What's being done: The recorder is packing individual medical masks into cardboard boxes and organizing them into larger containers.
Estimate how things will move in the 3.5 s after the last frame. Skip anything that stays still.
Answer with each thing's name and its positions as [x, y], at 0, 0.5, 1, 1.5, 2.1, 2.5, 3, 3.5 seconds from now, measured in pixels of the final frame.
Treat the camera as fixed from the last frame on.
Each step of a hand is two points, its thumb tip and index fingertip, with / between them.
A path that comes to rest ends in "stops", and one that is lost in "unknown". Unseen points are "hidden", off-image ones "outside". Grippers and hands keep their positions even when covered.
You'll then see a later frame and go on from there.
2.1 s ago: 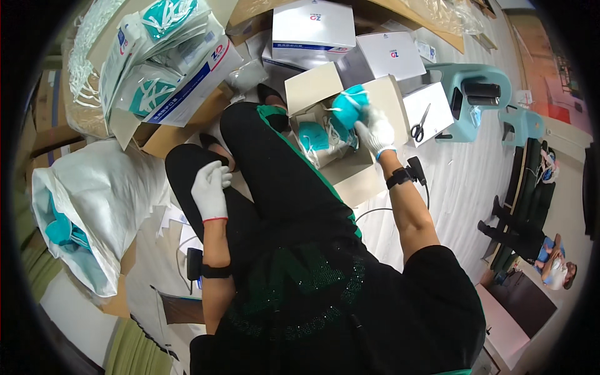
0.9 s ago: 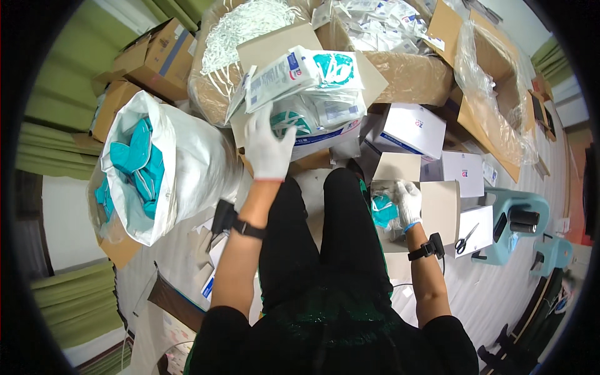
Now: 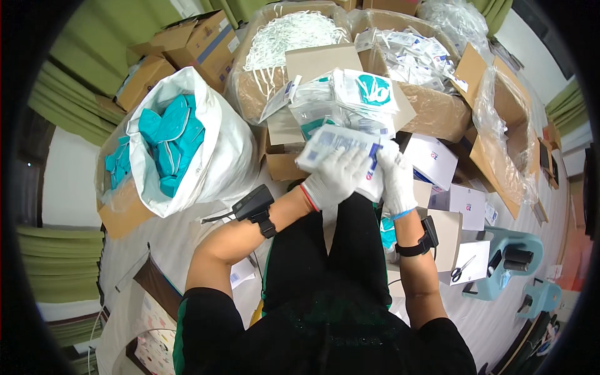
stack of mask packets: [341, 157] [368, 197] [341, 175] [352, 226] [376, 209] [377, 226] [395, 232] [405, 248]
left hand: [357, 178]/[367, 157] [280, 105]/[273, 93] [351, 206]/[362, 197] [361, 219]/[362, 187] [384, 226]/[375, 228] [361, 185]/[376, 193] [385, 213]/[402, 218] [392, 224]/[403, 231]
right hand: [385, 151]/[378, 145] [399, 191]/[394, 190] [382, 165]/[369, 165] [369, 201]/[362, 199] [416, 172]/[411, 174] [435, 206]/[427, 200] [400, 265]/[418, 236] [423, 258]/[426, 252]

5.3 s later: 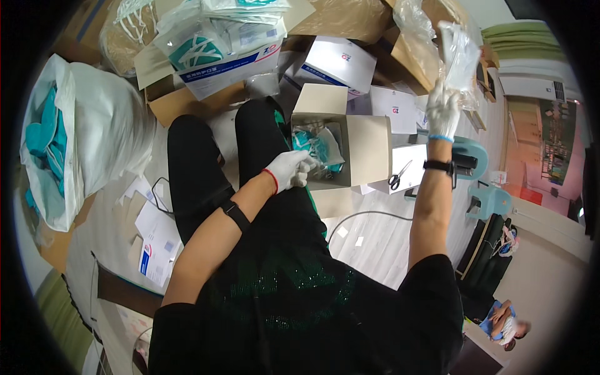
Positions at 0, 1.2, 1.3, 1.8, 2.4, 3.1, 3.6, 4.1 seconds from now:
clear plastic mask wrapper: hidden [350, 128] [384, 137] hidden hidden hidden hidden hidden
stack of mask packets: [251, 6] outside outside [302, 21] [253, 191] [314, 167] [319, 155] [332, 154]
left hand: [307, 151]/[311, 162] [248, 7]/[257, 10] outside/[242, 6] [246, 37]/[252, 34] [279, 144]/[299, 150] [328, 147]/[317, 150] [296, 99]/[300, 112] [312, 126]/[323, 129]
right hand: [456, 91]/[447, 85] [385, 173]/[384, 170] [399, 163]/[395, 163] [432, 53]/[437, 38] [299, 159]/[277, 120] [332, 76]/[331, 82] [369, 121]/[364, 110] [336, 175]/[349, 161]

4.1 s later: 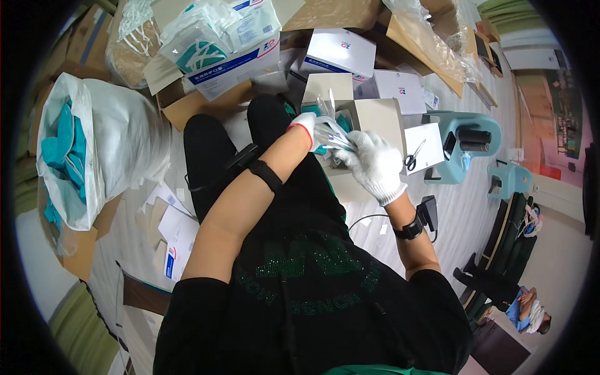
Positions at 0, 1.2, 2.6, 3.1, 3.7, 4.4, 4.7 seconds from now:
stack of mask packets: [334, 134] [351, 137] [452, 5] hidden hidden hidden hidden
stack of mask packets: [199, 36] [199, 36] [199, 36] [196, 34] [205, 35] [196, 45] [230, 110]
left hand: [315, 115]/[326, 118] [298, 126]/[297, 137] [291, 115]/[290, 120] [185, 54]/[149, 42] [192, 56]/[171, 46] [150, 27]/[160, 18] [255, 59]/[265, 54]
right hand: [341, 153]/[351, 138] [369, 132]/[372, 132] [464, 20]/[454, 17] [341, 55]/[335, 56] [328, 61]/[322, 62] [308, 35]/[301, 32] [269, 57]/outside

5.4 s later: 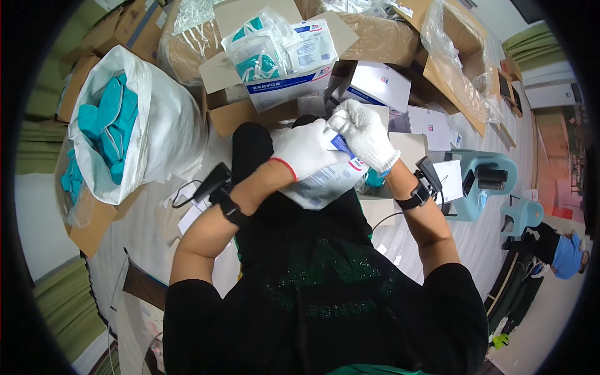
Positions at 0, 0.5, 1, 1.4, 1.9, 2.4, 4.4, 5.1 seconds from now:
stack of mask packets: [326, 176] [346, 139] [337, 169] [358, 160] [384, 170] [369, 163] [430, 149] [488, 74]
left hand: [339, 162]/[328, 137] [350, 158]/[342, 161] [333, 186]/[313, 188] [344, 129]/[343, 126] [354, 158]/[349, 168] [324, 174]/[326, 178] [378, 163]/[380, 164] [350, 139]/[344, 127]
right hand: [335, 120]/[336, 119] [352, 107]/[355, 110] [413, 99]/[399, 120] [412, 149]/[371, 149] [411, 169]/[406, 178] [385, 167]/[387, 163] [433, 176]/[429, 163] [490, 107]/[483, 99]

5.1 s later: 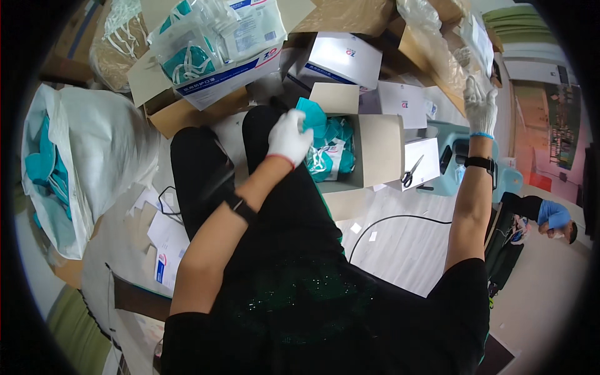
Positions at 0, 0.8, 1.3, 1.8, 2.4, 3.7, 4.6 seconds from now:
teal cup mask: [312, 116] [321, 134] hidden hidden hidden hidden hidden
single mask packet: hidden [347, 159] [352, 175] [357, 189] [347, 171] [352, 166] [374, 152]
left hand: [308, 131]/[300, 116] [316, 142]/[312, 131] [342, 163]/[327, 141] [357, 172]/[342, 165] [343, 152]/[344, 161] [310, 132]/[312, 139] [347, 156]/[341, 149]
right hand: [478, 89]/[469, 79] [361, 156]/[364, 159] [377, 160]/[378, 166] [386, 153]/[380, 160] [383, 187]/[389, 166] [372, 166]/[372, 168] [397, 173]/[396, 176]

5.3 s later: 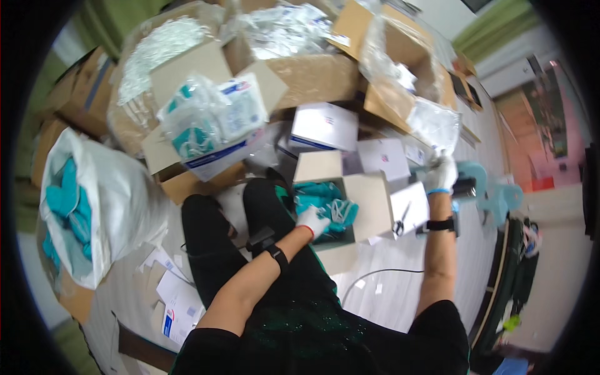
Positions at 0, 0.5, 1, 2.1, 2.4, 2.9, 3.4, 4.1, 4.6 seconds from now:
stack of mask packets: [194, 131] [194, 131] [196, 130] [244, 138] [260, 200] [273, 230] [313, 255] [316, 230] [338, 241]
left hand: [327, 220]/[318, 213] [230, 192]/[228, 186] [222, 179]/[216, 171] [265, 165]/[242, 144] [242, 178]/[244, 176] [278, 205]/[272, 209] [297, 239]/[302, 242] [306, 190]/[319, 196] [350, 227]/[343, 224]
right hand: [444, 148]/[442, 151] [344, 89]/[341, 92] [195, 106]/[199, 84] [258, 125]/[253, 127] [263, 174]/[278, 113] [262, 177]/[258, 175] [382, 171]/[376, 173] [374, 200]/[368, 201] [378, 183]/[377, 186]

